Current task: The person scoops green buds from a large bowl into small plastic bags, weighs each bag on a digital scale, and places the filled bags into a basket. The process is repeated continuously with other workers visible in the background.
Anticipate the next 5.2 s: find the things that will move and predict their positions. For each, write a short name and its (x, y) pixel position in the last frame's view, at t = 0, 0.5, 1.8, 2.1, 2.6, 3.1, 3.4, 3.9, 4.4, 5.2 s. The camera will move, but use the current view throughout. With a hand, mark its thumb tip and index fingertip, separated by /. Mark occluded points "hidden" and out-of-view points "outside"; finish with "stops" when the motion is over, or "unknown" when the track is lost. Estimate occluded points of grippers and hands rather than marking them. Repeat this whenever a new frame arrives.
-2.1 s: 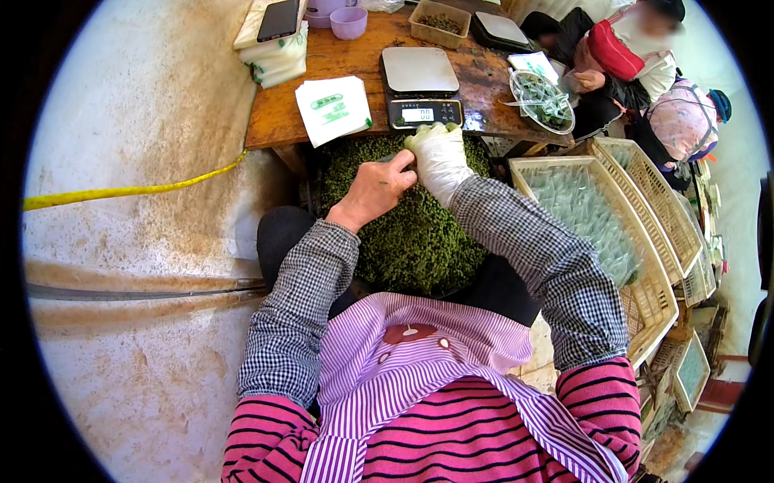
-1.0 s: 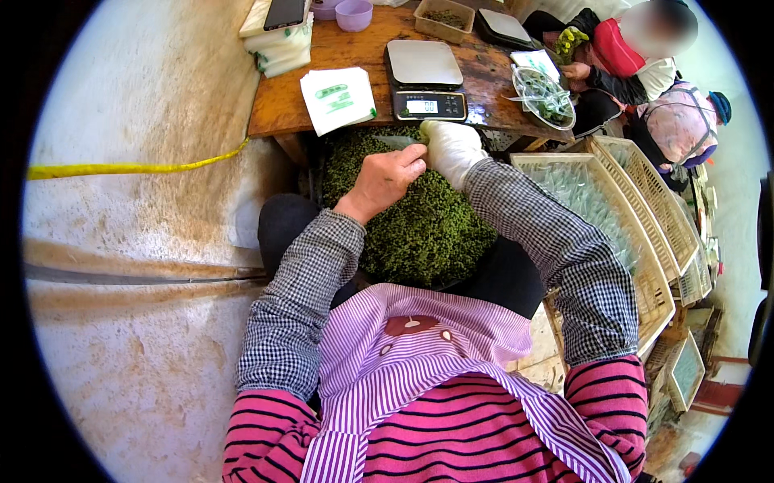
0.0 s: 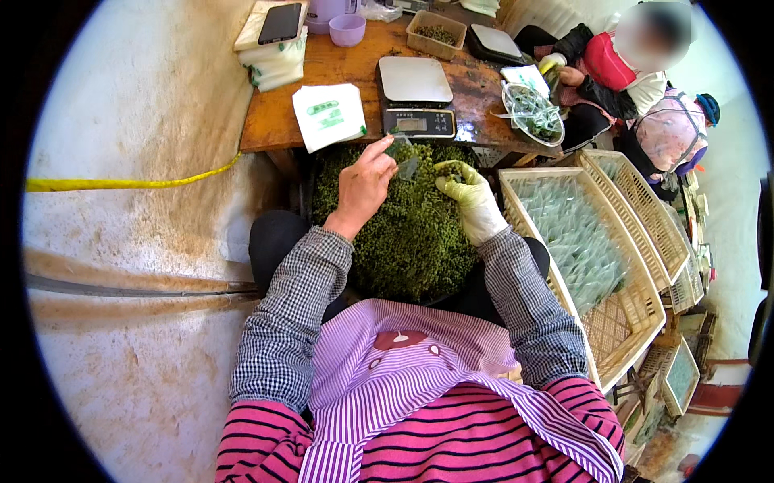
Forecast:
small clear plastic bag of green buds: (405, 159) (406, 166) (408, 166) (406, 162) (399, 165) (409, 167) (402, 169) (414, 169) (427, 76) (415, 83)
left hand: (393, 168)/(389, 167) (399, 185)/(396, 180) (398, 184)/(396, 184) (397, 190)/(391, 188) (399, 187)/(394, 184) (402, 189)/(398, 185) (403, 190)/(402, 187) (402, 184)/(400, 181) (409, 178)/(407, 159) (397, 113)/(392, 120)
right hand: (437, 183)/(437, 165) (422, 178)/(426, 147) (435, 156)/(432, 146) (459, 116)/(450, 114) (449, 106)/(447, 96) (415, 164)/(424, 144) (418, 178)/(417, 152) (437, 164)/(430, 138) (443, 78)/(445, 68) (411, 215)/(417, 199)

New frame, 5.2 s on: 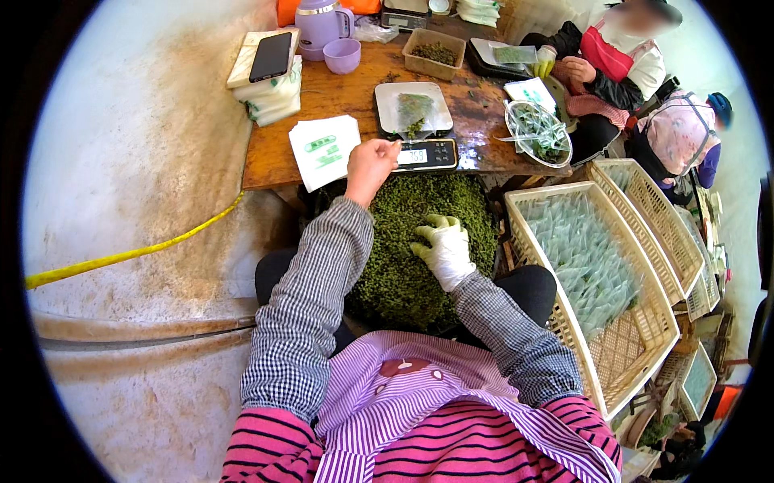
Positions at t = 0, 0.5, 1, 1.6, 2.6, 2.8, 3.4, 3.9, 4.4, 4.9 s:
left hand: (397, 145)/(393, 151) (415, 143)/(418, 151) (419, 147)/(419, 154) (378, 177)/(379, 178) (419, 154)/(420, 159) (414, 148)/(417, 153) (415, 156)/(414, 159) (385, 217)/(382, 220) (394, 207)/(394, 204) (403, 206)/(401, 202)
right hand: (417, 248)/(422, 231) (445, 205)/(444, 202) (426, 136)/(430, 127) (407, 233)/(412, 210) (455, 193)/(463, 185) (440, 155)/(447, 148) (434, 150)/(430, 124) (415, 245)/(420, 237) (445, 206)/(443, 199) (417, 133)/(421, 123)

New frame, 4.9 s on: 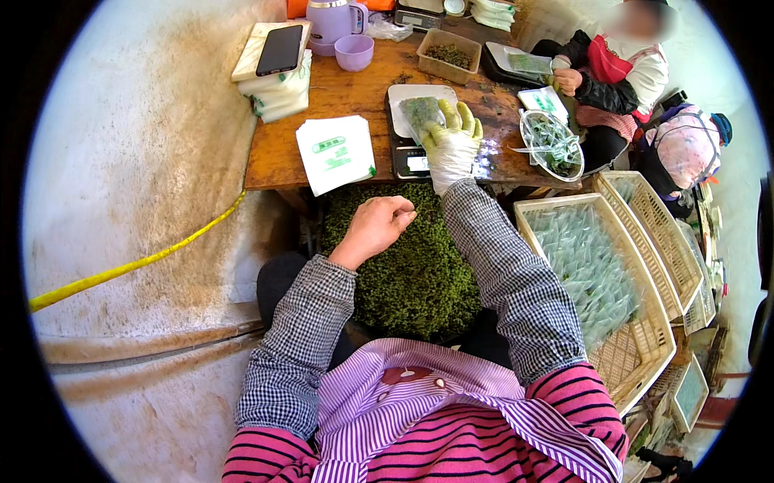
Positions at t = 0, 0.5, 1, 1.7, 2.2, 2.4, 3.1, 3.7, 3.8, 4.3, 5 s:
small clear plastic bag of green buds: (420, 116) (420, 116) (420, 116) (420, 116) (420, 116) (420, 116) (420, 116) (420, 116) (420, 116) (420, 116) (432, 144)
left hand: (409, 214)/(408, 210) (408, 219)/(407, 215) (407, 221)/(404, 218) (419, 211)/(427, 226) (422, 214)/(413, 224) (421, 208)/(412, 218) (417, 203)/(418, 218) (429, 226)/(417, 233) (427, 222)/(415, 229) (418, 215)/(413, 225) (419, 175)/(416, 140)
right hand: (426, 138)/(430, 128) (441, 240)/(443, 224) (439, 245)/(439, 236) (447, 216)/(446, 195) (432, 215)/(433, 210) (441, 193)/(444, 190) (444, 192)/(444, 168) (433, 228)/(438, 223) (433, 222)/(438, 218) (450, 199)/(447, 200) (453, 151)/(449, 143)

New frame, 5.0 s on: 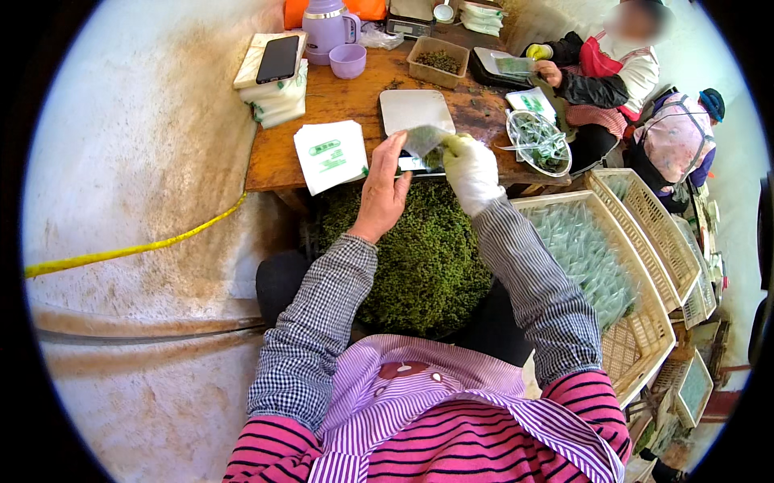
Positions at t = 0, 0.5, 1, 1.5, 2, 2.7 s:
small clear plastic bag of green buds: (424, 142) (456, 218) (481, 232) (584, 285) (590, 322) hidden
left hand: (412, 171)/(408, 138) (443, 209)/(448, 205) (484, 215)/(488, 223) (574, 249)/(578, 258) (573, 285)/(578, 277) (345, 165)/(335, 164)
right hand: (445, 150)/(441, 142) (450, 230)/(443, 209) (468, 256)/(467, 230) (581, 301)/(614, 273) (600, 317)/(597, 313) (589, 266)/(596, 255)

